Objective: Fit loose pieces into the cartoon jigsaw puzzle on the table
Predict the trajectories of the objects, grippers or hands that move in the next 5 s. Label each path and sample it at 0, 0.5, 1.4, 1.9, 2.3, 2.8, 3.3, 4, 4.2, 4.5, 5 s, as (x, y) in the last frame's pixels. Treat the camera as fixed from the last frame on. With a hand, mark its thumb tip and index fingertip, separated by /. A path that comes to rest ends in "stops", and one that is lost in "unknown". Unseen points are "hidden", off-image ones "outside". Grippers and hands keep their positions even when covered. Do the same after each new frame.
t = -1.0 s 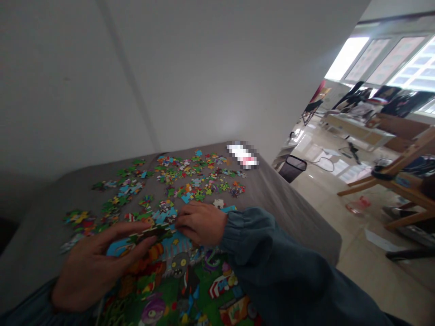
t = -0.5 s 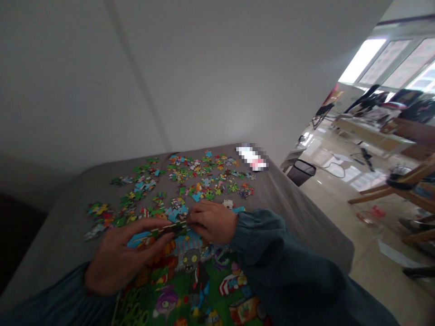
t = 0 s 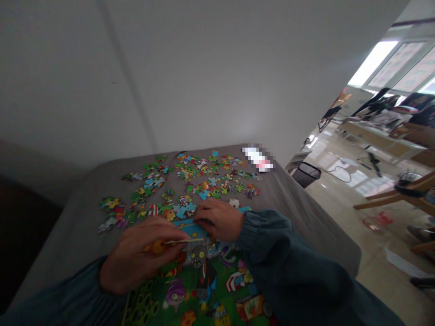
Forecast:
small section of joined green and brown puzzle pieces: (184, 241) (185, 244) (186, 249) (186, 245) (179, 227) (181, 212) (185, 214) (192, 222) stops
green jigsaw piece: hidden hidden hidden hidden (156, 188) (214, 201) (210, 200) (198, 229) (199, 228) (204, 204) (202, 211)
left hand: (182, 239)/(187, 239) (184, 244)/(190, 245) (185, 248)/(191, 250) (183, 245)/(189, 245) (180, 232)/(174, 217) (183, 215)/(177, 206) (179, 211)/(183, 208) (186, 218)/(196, 213) (193, 236)/(197, 214) (194, 240)/(198, 212) (193, 240)/(196, 209)
right hand: (197, 223)/(194, 224) (197, 223)/(193, 222) (177, 214)/(175, 198) (169, 204)/(166, 192) (146, 196)/(152, 190) (202, 208)/(201, 210) (205, 207)/(216, 216) (185, 243)/(198, 247) (185, 240)/(201, 246) (196, 212)/(203, 209) (198, 218)/(204, 222)

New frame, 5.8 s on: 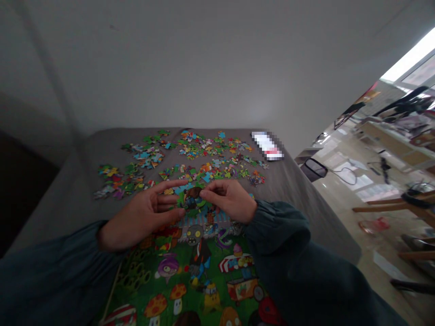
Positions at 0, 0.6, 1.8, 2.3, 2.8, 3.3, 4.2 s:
small section of joined green and brown puzzle pieces: (192, 197) (192, 195) (189, 197) (188, 219) (188, 221) (187, 218) (189, 213)
green jigsaw piece: (202, 187) (201, 185) (200, 193) (200, 218) (199, 223) (199, 217) (201, 211)
left hand: (189, 214)/(190, 184) (190, 214)/(189, 190) (186, 206)/(182, 197) (180, 221)/(185, 217) (179, 218)/(187, 219) (181, 220)/(187, 222) (186, 218)/(186, 223)
right hand: (197, 193)/(202, 199) (196, 193)/(201, 197) (192, 204)/(200, 205) (191, 220)/(187, 218) (193, 220)/(189, 220) (189, 222)/(188, 222) (185, 222)/(191, 221)

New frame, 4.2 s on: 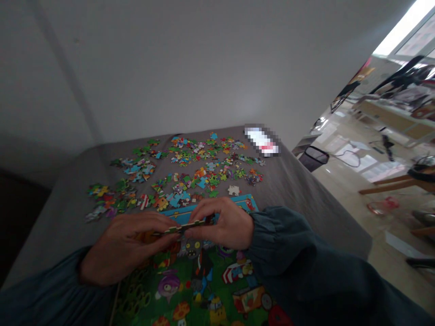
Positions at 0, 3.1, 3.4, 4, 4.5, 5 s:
small section of joined green and brown puzzle pieces: (184, 227) (137, 173) (142, 175) (142, 174) (131, 169) (115, 164)
left hand: (180, 234)/(181, 239) (128, 182)/(121, 186) (129, 182)/(123, 185) (131, 184)/(124, 186) (121, 179)/(117, 183) (110, 174)/(106, 177)
right hand: (179, 237)/(186, 235) (186, 230)/(178, 211) (189, 219)/(188, 198) (174, 225)/(168, 206) (182, 220)/(177, 205) (174, 231)/(167, 213)

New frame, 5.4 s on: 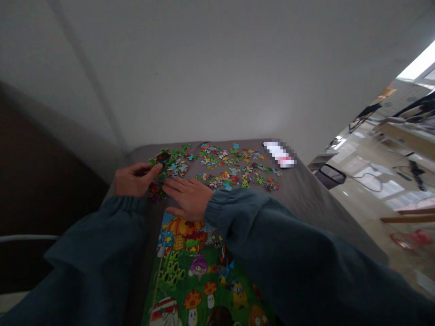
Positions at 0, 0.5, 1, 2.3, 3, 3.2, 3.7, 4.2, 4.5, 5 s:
small section of joined green and brown puzzle pieces: (162, 158) (162, 159) (162, 158) (155, 156) (151, 155) stops
left hand: (160, 166)/(154, 168) (159, 165)/(154, 169) (158, 166)/(152, 168) (152, 164)/(147, 167) (148, 163)/(142, 165) (144, 162)/(138, 163) (145, 162)/(140, 164) (146, 162)/(142, 164) stops
right hand: (166, 212)/(163, 190) (174, 213)/(170, 200) (175, 200)/(176, 182) (178, 190)/(176, 182) (175, 173)/(183, 166) (178, 171)/(184, 165) (179, 169)/(178, 170) (188, 161)/(184, 163) (190, 163)/(188, 158) (172, 176)/(175, 175)

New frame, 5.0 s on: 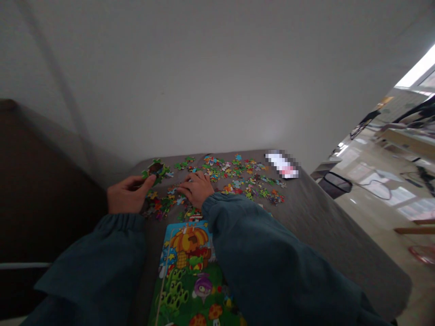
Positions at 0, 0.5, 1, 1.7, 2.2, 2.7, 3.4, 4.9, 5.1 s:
small section of joined green and brown puzzle pieces: (156, 169) (156, 169) (156, 169) (165, 174) (172, 177) (209, 202) (213, 208) stops
dark green jigsaw piece: hidden hidden hidden (188, 162) (208, 176) (232, 223) (232, 215) stops
left hand: (153, 177)/(149, 178) (153, 178)/(149, 178) (154, 177)/(151, 180) (162, 181)/(160, 185) (168, 184)/(165, 189) (203, 208)/(196, 216) (207, 213)/(200, 222) stops
right hand: (176, 189)/(178, 188) (197, 193)/(197, 193) (197, 168)/(197, 167) (191, 164)/(189, 162) (209, 182)/(210, 182) (232, 220)/(227, 217) (232, 219)/(231, 214) (230, 223)/(228, 213) (230, 223)/(228, 214)

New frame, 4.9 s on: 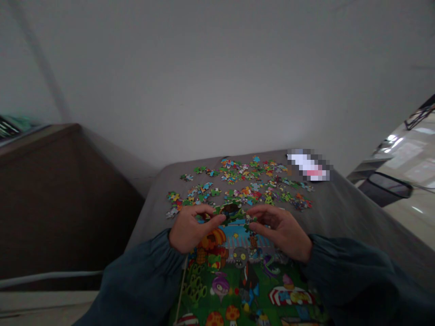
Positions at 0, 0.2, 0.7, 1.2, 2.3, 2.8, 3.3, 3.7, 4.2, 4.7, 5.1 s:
small section of joined green and brown puzzle pieces: (231, 211) (232, 211) (228, 208) (233, 214) (235, 219) (236, 223) (234, 216) (235, 216) (236, 216) (237, 222) (241, 227)
dark green jigsaw piece: (247, 217) (248, 217) (245, 219) (247, 218) (251, 218) (253, 222) (249, 219) (250, 218) (254, 220) (250, 221) (258, 226)
left hand: (224, 216)/(217, 224) (224, 216)/(218, 224) (225, 214)/(218, 223) (230, 219)/(219, 228) (228, 225)/(225, 224) (228, 228)/(230, 228) (229, 219)/(221, 228) (229, 219)/(221, 228) (230, 220)/(223, 226) (227, 228)/(230, 228) (224, 231)/(230, 227)
right hand: (248, 226)/(246, 215) (249, 226)/(246, 216) (247, 226)/(245, 212) (247, 223)/(244, 214) (253, 226)/(244, 209) (256, 229)/(246, 210) (248, 229)/(246, 199) (250, 228)/(246, 199) (251, 226)/(244, 201) (254, 229)/(246, 225) (257, 230)/(251, 211)

